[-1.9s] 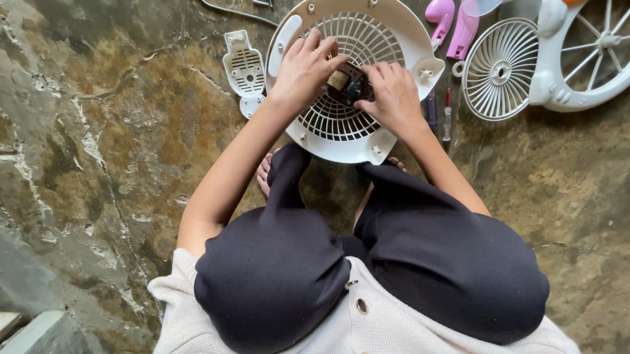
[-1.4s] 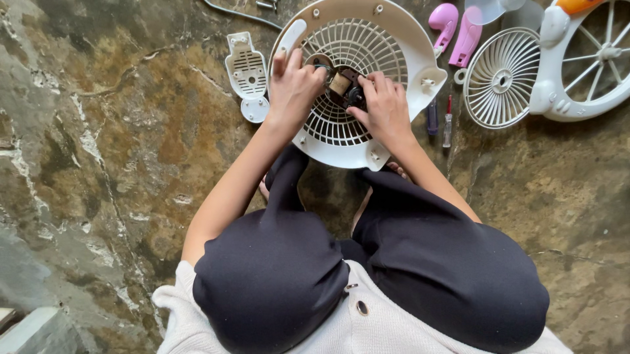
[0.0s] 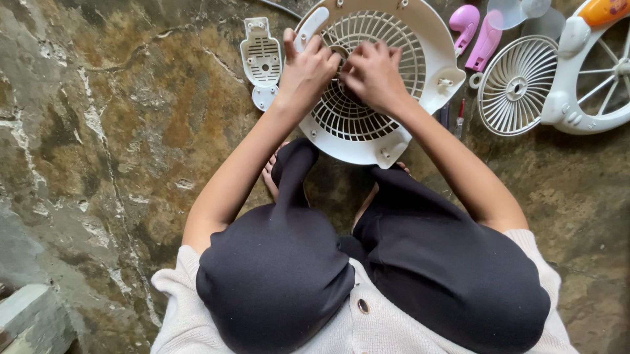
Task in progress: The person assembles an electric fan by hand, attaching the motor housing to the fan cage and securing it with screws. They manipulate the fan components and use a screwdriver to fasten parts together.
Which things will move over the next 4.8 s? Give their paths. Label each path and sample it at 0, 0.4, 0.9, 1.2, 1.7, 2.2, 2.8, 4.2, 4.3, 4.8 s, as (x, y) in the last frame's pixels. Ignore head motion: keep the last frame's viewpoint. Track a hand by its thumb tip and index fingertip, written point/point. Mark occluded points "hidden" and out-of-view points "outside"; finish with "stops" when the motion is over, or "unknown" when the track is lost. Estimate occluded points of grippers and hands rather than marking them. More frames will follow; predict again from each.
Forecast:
left hand: (322, 65)/(330, 63) (305, 61)/(314, 54) (314, 66)/(316, 63) (321, 58)/(320, 61) (322, 60)/(321, 61) (320, 67)/(318, 68) (326, 66)/(324, 61) (281, 36)/(282, 19) (258, 48)/(254, 29) (297, 111)/(240, 75)
right hand: (343, 80)/(350, 73) (349, 98)/(347, 81) (346, 73)/(350, 68) (352, 67)/(352, 65) (350, 69)/(348, 68) (345, 80)/(347, 73) (349, 84)/(349, 75) (396, 79)/(394, 74) (392, 80)/(389, 72) (336, 81)/(331, 56)

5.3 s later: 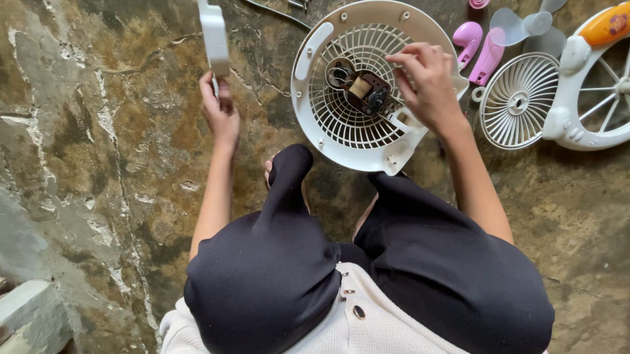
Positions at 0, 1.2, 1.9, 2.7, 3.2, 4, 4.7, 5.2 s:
white vented motor cover: (215, 41) (397, 83) (379, 98) (381, 99) (424, 64) (422, 66) (423, 67) (377, 93)
left hand: (231, 87)/(223, 69) (341, 42)/(343, 36) (344, 113)/(367, 64) (358, 110)/(380, 70) (356, 79)/(364, 37) (354, 98)/(375, 71) (346, 105)/(377, 66) (345, 103)/(361, 41)
right hand: (393, 74)/(389, 60) (392, 119)/(425, 73) (387, 129)/(403, 84) (385, 131)/(403, 85) (417, 99)/(449, 54) (406, 98)/(448, 61) (408, 99)/(446, 61) (374, 129)/(401, 81)

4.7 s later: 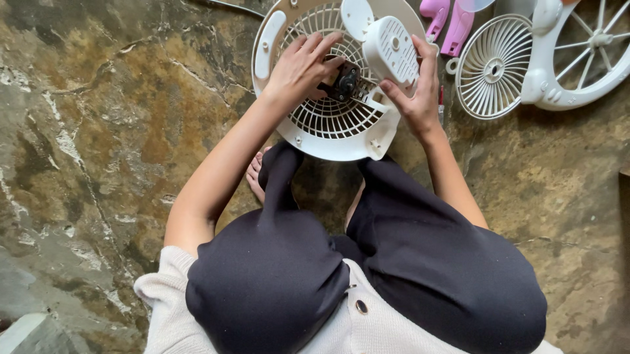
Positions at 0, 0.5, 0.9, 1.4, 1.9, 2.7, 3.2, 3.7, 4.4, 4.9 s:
white vented motor cover: (389, 48) (345, 81) (354, 84) (353, 83) (353, 77) (355, 82) (359, 75) (375, 57) (314, 56) (237, 76)
left hand: (318, 95)/(343, 50) (315, 95)/(320, 27) (332, 105)/(352, 51) (326, 94)/(350, 51) (326, 88)/(348, 44) (329, 100)/(346, 51) (336, 97)/(351, 47) unknown
right hand: (379, 84)/(413, 37) (349, 118)/(370, 64) (358, 119)/(376, 63) (357, 117)/(373, 62) (431, 71)/(430, 61) (419, 77)/(418, 71) (370, 116)/(392, 55) (371, 95)/(399, 50) (349, 104)/(360, 47) (349, 102)/(352, 57)

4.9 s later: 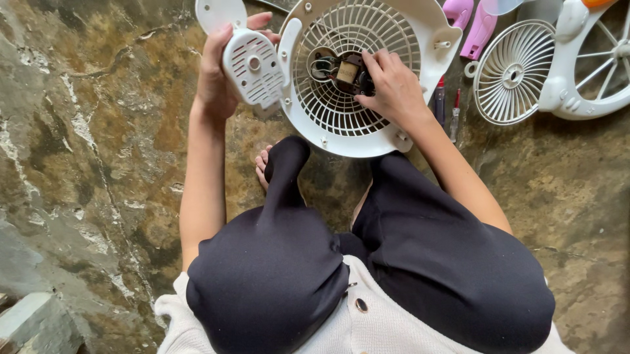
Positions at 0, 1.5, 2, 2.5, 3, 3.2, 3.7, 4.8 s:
white vented motor cover: (251, 65) (278, 72) (282, 72) (281, 71) (282, 72) (282, 73) (283, 72) (287, 71)
left hand: (224, 26)/(269, 19) (262, 39)/(290, 36) (264, 38)/(292, 34) (264, 38)/(292, 34) (264, 38)/(292, 35) (265, 38)/(293, 35) (265, 38)/(293, 35) (269, 42)/(297, 39)
right hand: (360, 97)/(367, 52) (336, 81)/(342, 77) (327, 76)/(333, 75) (324, 69)/(328, 64) (328, 75)/(328, 72) (326, 72)/(327, 65) (323, 72)/(330, 72) (364, 97)/(370, 47)

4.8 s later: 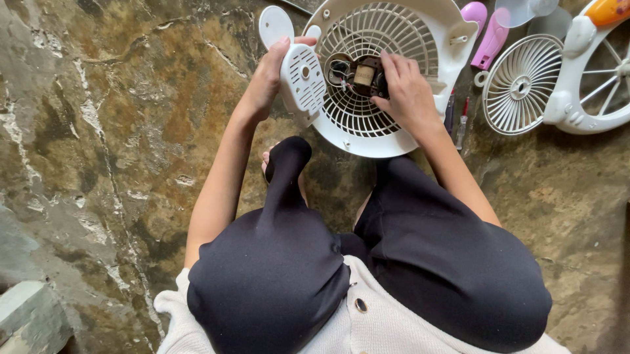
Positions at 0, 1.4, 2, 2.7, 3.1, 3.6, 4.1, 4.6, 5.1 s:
dark fan motor with wires: (371, 77) (371, 77) (376, 78) (372, 77) (393, 51) (405, 81) (388, 79) (374, 74) (375, 75)
white vented motor cover: (301, 76) (304, 81) (301, 83) (307, 83) stops
left hand: (287, 46)/(313, 45) (287, 48)/(315, 48) (283, 52)/(311, 54) (286, 54)/(315, 60) stops
right hand: (374, 105)/(384, 57) (376, 97)/(382, 77) (383, 96)/(387, 75) (376, 97)/(383, 58) (392, 68)/(404, 35) (398, 64)/(414, 60) (391, 99)/(383, 43) (377, 93)/(384, 53) (384, 100)/(383, 56)

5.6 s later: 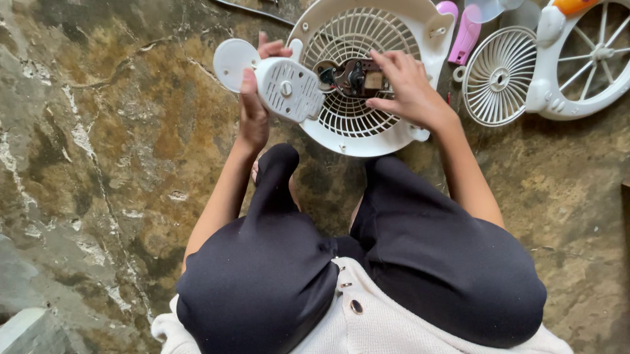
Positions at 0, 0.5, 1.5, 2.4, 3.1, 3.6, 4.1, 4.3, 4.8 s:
dark fan motor with wires: (365, 79) hidden hidden hidden (349, 86) stops
white vented motor cover: (282, 88) (375, 68) (356, 77) (357, 80) (365, 63) stops
left hand: (257, 71)/(291, 49) (329, 71)/(310, 23) (326, 87)/(347, 41) (315, 85)/(342, 46) (321, 103)/(324, 97) (328, 87)/(319, 80) (328, 81)/(321, 83) (332, 84)/(325, 82) (324, 80)/(328, 77)
right hand: (364, 114)/(366, 50) (383, 114)/(389, 48) (368, 112)/(370, 48) (363, 107)/(365, 57) (368, 95)/(382, 39) stops

